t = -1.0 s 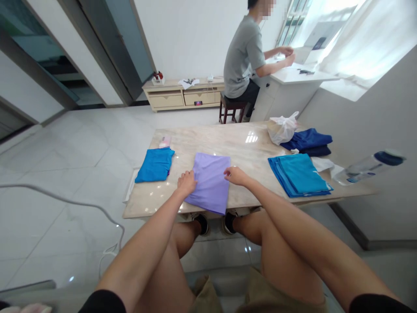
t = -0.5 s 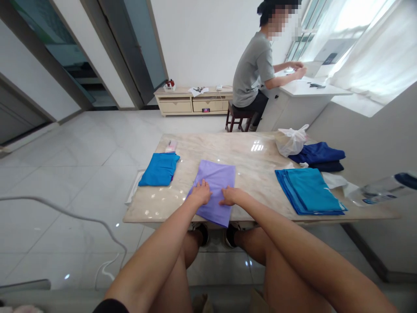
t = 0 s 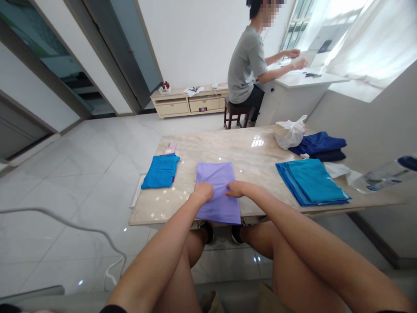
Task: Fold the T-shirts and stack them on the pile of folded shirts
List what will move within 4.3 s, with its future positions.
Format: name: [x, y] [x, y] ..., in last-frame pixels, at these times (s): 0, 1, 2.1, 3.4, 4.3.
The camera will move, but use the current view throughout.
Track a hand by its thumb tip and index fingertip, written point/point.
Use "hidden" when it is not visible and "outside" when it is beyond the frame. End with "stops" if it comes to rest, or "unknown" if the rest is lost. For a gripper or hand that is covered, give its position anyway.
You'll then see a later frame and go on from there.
right hand: [226, 196]/[227, 191] [227, 192]/[229, 188] [227, 192]/[229, 189] [228, 192]/[229, 189] [236, 180]/[234, 181]

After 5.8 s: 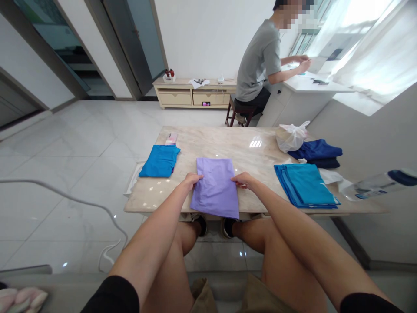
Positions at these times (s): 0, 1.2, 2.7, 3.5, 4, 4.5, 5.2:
lavender T-shirt: [216, 186] [218, 174] [337, 190] [319, 183] stops
left hand: [209, 176]/[203, 176] [198, 156]/[192, 158] [235, 168]/[233, 168] [251, 122]/[257, 127] unknown
right hand: [228, 180]/[233, 180] [238, 153]/[242, 157] [350, 167]/[356, 170] [362, 178]/[355, 174] unknown

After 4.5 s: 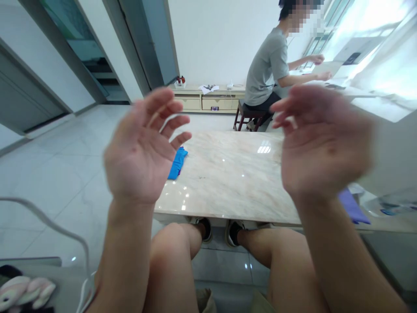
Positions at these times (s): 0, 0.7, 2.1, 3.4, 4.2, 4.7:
blue T-shirt with white print: [177, 163] [169, 161] [215, 172] [233, 179] [232, 174] [226, 167]
left hand: [159, 111]/[180, 113] [183, 176]/[178, 171] [208, 149]/[204, 152] [228, 157]/[227, 157] [227, 156]/[226, 156] [209, 150]/[207, 150]
right hand: [298, 114]/[263, 116] [238, 170]/[235, 172] [221, 174]/[221, 165] [230, 169]/[230, 160] [236, 165]/[236, 159] [237, 171]/[240, 173]

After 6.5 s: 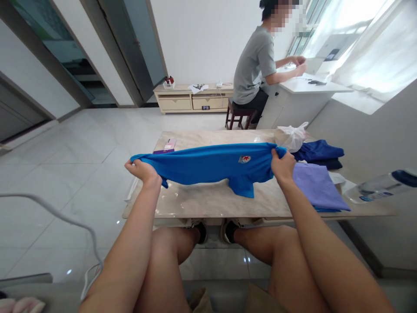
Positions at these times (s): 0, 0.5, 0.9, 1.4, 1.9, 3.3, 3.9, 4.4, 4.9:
blue T-shirt with white print: [210, 165] [220, 181] [222, 182] [215, 181] [213, 181] [217, 175] [217, 182] [220, 180] [221, 170]
left hand: [137, 163]/[136, 158] [219, 173]/[215, 173] [231, 168]/[228, 170] [224, 156]/[219, 165] [220, 154]/[218, 160] [213, 152]/[210, 161] [198, 170]/[194, 168] [209, 191]/[208, 191] [177, 153]/[179, 149]
right hand: [272, 150]/[271, 156] [241, 155]/[247, 164] [237, 149]/[238, 157] [221, 166]/[227, 169] [225, 156]/[226, 164] [239, 148]/[239, 158] [253, 174]/[252, 176] [257, 166]/[251, 162] [271, 152]/[268, 148]

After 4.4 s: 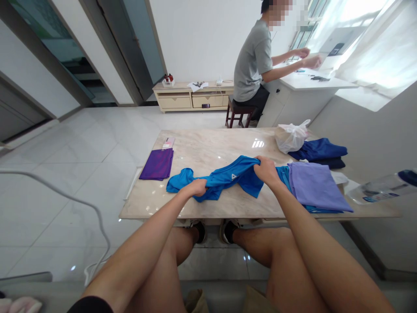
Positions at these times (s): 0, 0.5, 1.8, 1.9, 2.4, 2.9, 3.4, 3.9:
blue T-shirt with white print: [218, 180] [219, 170] [216, 171] [216, 180] [216, 172] [215, 181] [216, 172] [216, 184]
left hand: [207, 192]/[206, 191] [173, 152]/[175, 149] [174, 155]/[174, 163] [182, 169]/[179, 175] [163, 155]/[166, 152] [174, 164]/[175, 168] [162, 157]/[165, 155] [184, 163]/[182, 167]
right hand: [256, 166]/[250, 161] [271, 151]/[268, 147] [260, 153]/[257, 158] [252, 167]/[253, 172] [270, 148]/[267, 148] [257, 162]/[256, 165] [271, 147]/[268, 147] [260, 158]/[260, 158]

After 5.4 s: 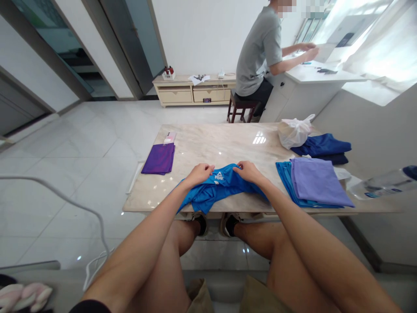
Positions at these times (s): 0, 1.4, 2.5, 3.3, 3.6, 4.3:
blue T-shirt with white print: [218, 185] [217, 195] [215, 177] [218, 180] stops
left hand: [216, 166]/[212, 173] [227, 155]/[226, 163] [192, 144]/[184, 158] [196, 168]/[197, 169] [194, 169]/[197, 169] [190, 167]/[196, 167]
right hand: [233, 169]/[234, 170] [222, 169]/[219, 170] [244, 162]/[245, 166] [257, 160]/[251, 159] stops

